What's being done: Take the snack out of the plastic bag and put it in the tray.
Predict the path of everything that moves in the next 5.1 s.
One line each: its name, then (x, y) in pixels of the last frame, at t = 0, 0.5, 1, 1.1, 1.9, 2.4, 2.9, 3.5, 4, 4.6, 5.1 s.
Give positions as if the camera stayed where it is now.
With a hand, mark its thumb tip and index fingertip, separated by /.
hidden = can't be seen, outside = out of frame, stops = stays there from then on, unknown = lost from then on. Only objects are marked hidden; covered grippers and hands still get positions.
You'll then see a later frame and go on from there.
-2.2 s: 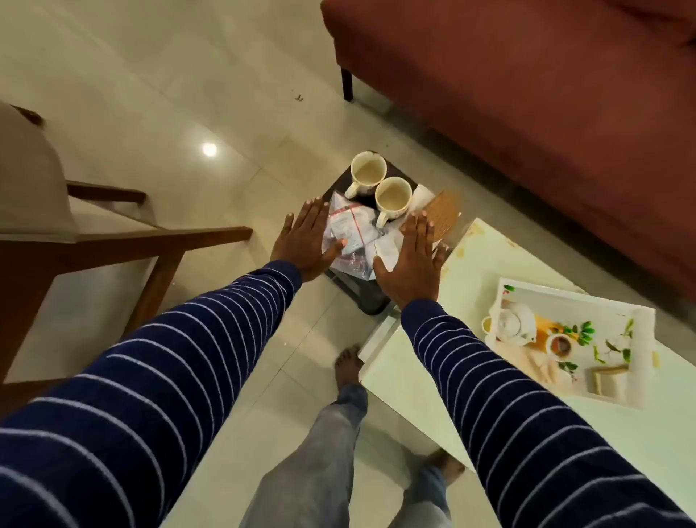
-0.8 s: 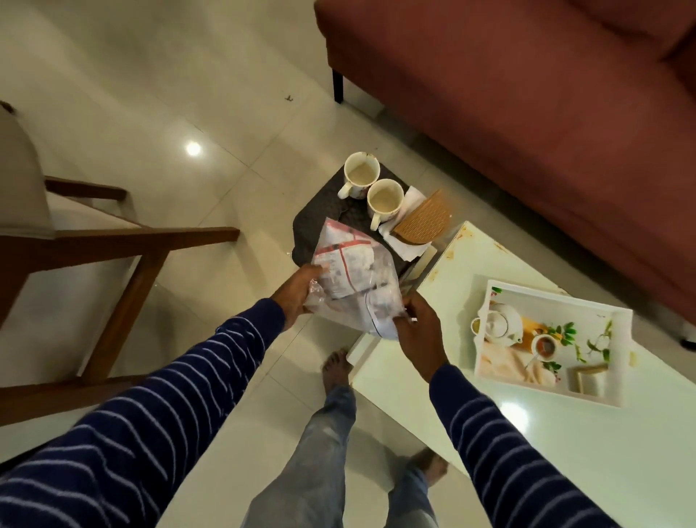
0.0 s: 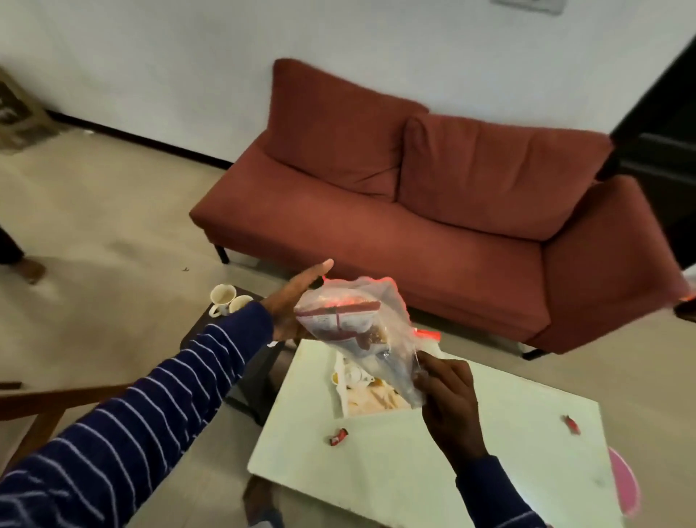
clear plastic zip bag with red seal: (361, 330) (505, 377) (579, 380) (577, 377) (576, 421) (580, 419) (477, 403) (369, 402) (376, 398) (377, 395) (390, 406)
red and yellow aloo bhujia packet: hidden hidden hidden hidden hidden hidden hidden (461, 361) (427, 365) (429, 358) (429, 358)
left hand: (336, 269)/(353, 302) (502, 323)/(516, 294) (562, 294)/(590, 261) (565, 304)/(599, 271) (578, 371)/(611, 333) (552, 413)/(580, 368) (478, 399)/(477, 362) (363, 420)/(369, 382) (370, 416)/(375, 384) (384, 420)/(375, 383) (411, 451)/(400, 402)
right hand: (418, 379)/(414, 375) (561, 436)/(555, 418) (658, 493)/(684, 391) outside (535, 378)/(520, 366) (507, 392)/(504, 416) (486, 393)/(481, 396) (483, 355)/(481, 344) (444, 357)/(441, 351) (410, 390)/(399, 389) unknown

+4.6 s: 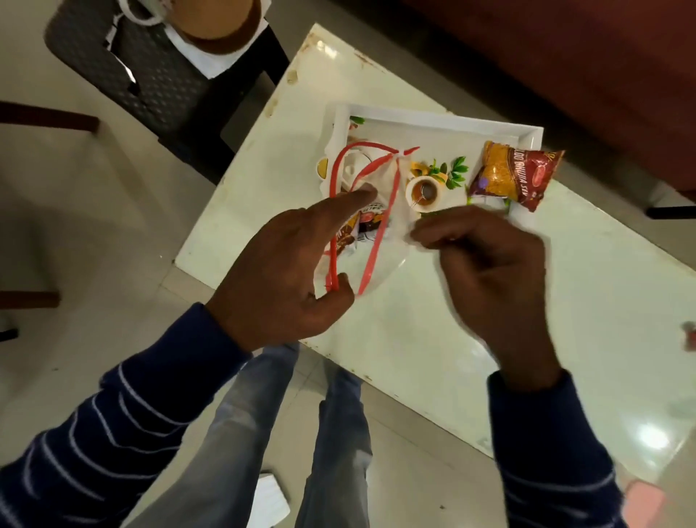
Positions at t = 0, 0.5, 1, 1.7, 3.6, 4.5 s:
clear plastic zip bag with red seal: (364, 223) (389, 255) (388, 247) (399, 266) (392, 240) (375, 250)
red and yellow aloo bhujia packet: hidden hidden (402, 281) (508, 250) (501, 230) (501, 230)
black and white salted peanuts packet: hidden hidden hidden (401, 236) (383, 235) (590, 204)
left hand: (359, 283)/(365, 197) (400, 358)/(411, 258) (416, 385)/(404, 252) (399, 332)/(390, 242) (371, 367)/(382, 281) (362, 321)/(361, 266)

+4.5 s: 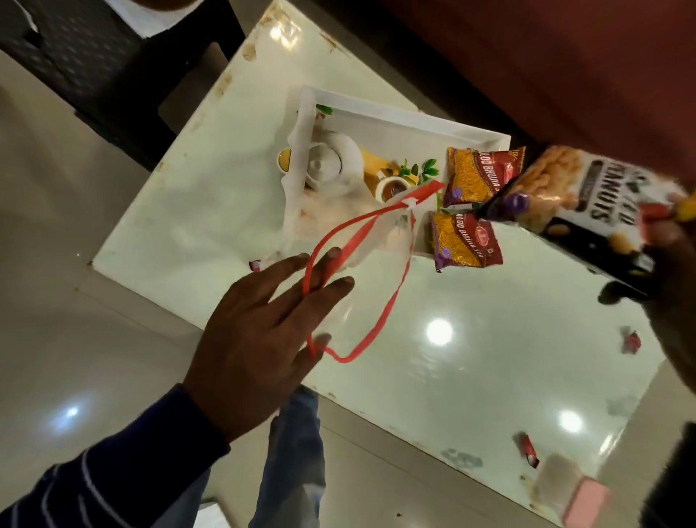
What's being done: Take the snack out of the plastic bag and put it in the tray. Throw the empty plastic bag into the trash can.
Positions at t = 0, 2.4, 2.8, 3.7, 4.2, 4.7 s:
clear plastic zip bag with red seal: (353, 256) (467, 421) (466, 421) outside outside outside
black and white salted peanuts packet: (587, 212) (446, 204) stops
left hand: (336, 340)/(337, 275) (402, 465)/(407, 443) (422, 431)/(393, 355) (673, 527)/(630, 488) unknown
right hand: (621, 209)/(584, 203) (490, 513)/(504, 414) (563, 465)/(534, 456) outside unknown

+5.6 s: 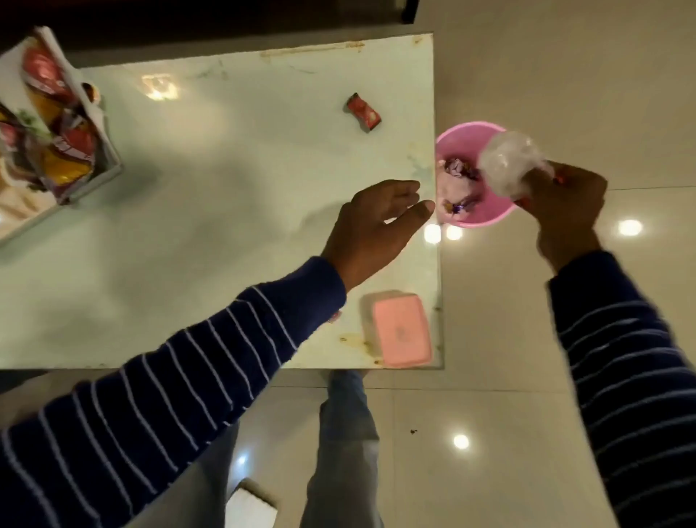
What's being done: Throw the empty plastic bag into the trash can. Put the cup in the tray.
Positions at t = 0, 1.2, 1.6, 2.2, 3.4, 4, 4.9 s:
left hand: (421, 203)/(412, 189) outside outside outside outside outside outside
right hand: (518, 178)/(518, 182) (179, 243)/(190, 211) outside outside outside outside outside

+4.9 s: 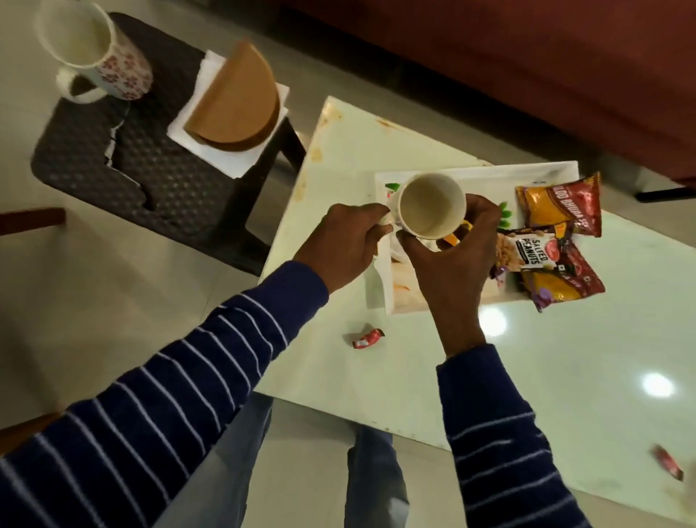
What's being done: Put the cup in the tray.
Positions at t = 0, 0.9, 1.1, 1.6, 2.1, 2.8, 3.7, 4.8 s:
white mug with red flowers: (431, 207) (428, 196) stops
white mug with red flowers: (96, 51) (96, 51) (96, 51) (96, 51) (96, 51) (76, 30) (445, 275) (429, 276)
left hand: (386, 222)/(387, 220) (388, 200)/(395, 188) (378, 204)/(375, 183) (98, 130)/(68, 105) (81, 97)/(64, 85) (52, 96)/(55, 87) (394, 293)/(403, 275) (389, 285)/(387, 272)
right hand: (401, 228)/(458, 200) (405, 207)/(450, 197) (403, 211)/(461, 189) (233, 123)/(267, 59) (123, 81)/(107, 11) (78, 78)/outside (419, 299)/(461, 255) (407, 299)/(440, 264)

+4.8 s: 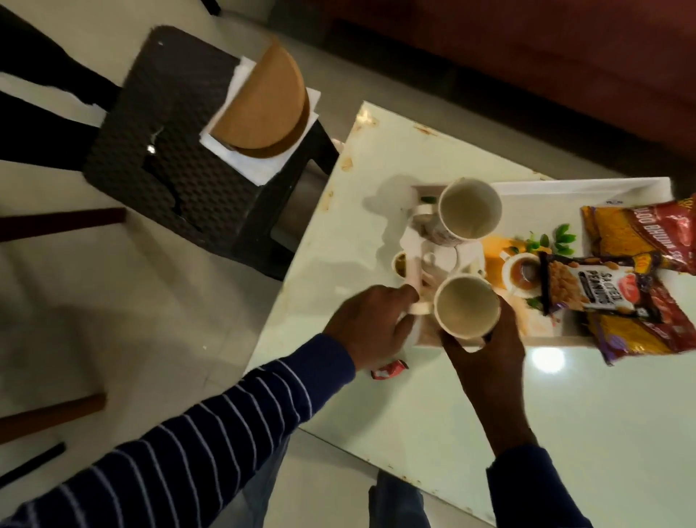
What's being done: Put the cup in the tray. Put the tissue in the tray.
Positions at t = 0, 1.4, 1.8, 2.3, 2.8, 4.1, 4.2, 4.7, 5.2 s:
brown semicircular tissue holder: (264, 104) (189, 75) (240, 149) (553, 290) (551, 289) (533, 270) stops
white paper tissues: (257, 156) (257, 156) (257, 156) (257, 156) (257, 156) (257, 156) (257, 156) (258, 124) (266, 156)
left hand: (416, 314)/(415, 298) (219, 151)/(187, 124) (231, 160)/(199, 57) (513, 261)/(573, 198) (533, 244)/(570, 229) (263, 137)/(245, 115) (227, 129)/(207, 115) (234, 133)/(208, 118) (225, 160)/(227, 149)
right hand: (436, 331)/(480, 295) (189, 76)/(210, 73) (238, 183)/(292, 123) (539, 322)/(604, 285) (545, 307)/(586, 281) (430, 204)/(470, 174) (357, 184)/(385, 153) (267, 121)/(291, 131) (273, 172)/(283, 163)

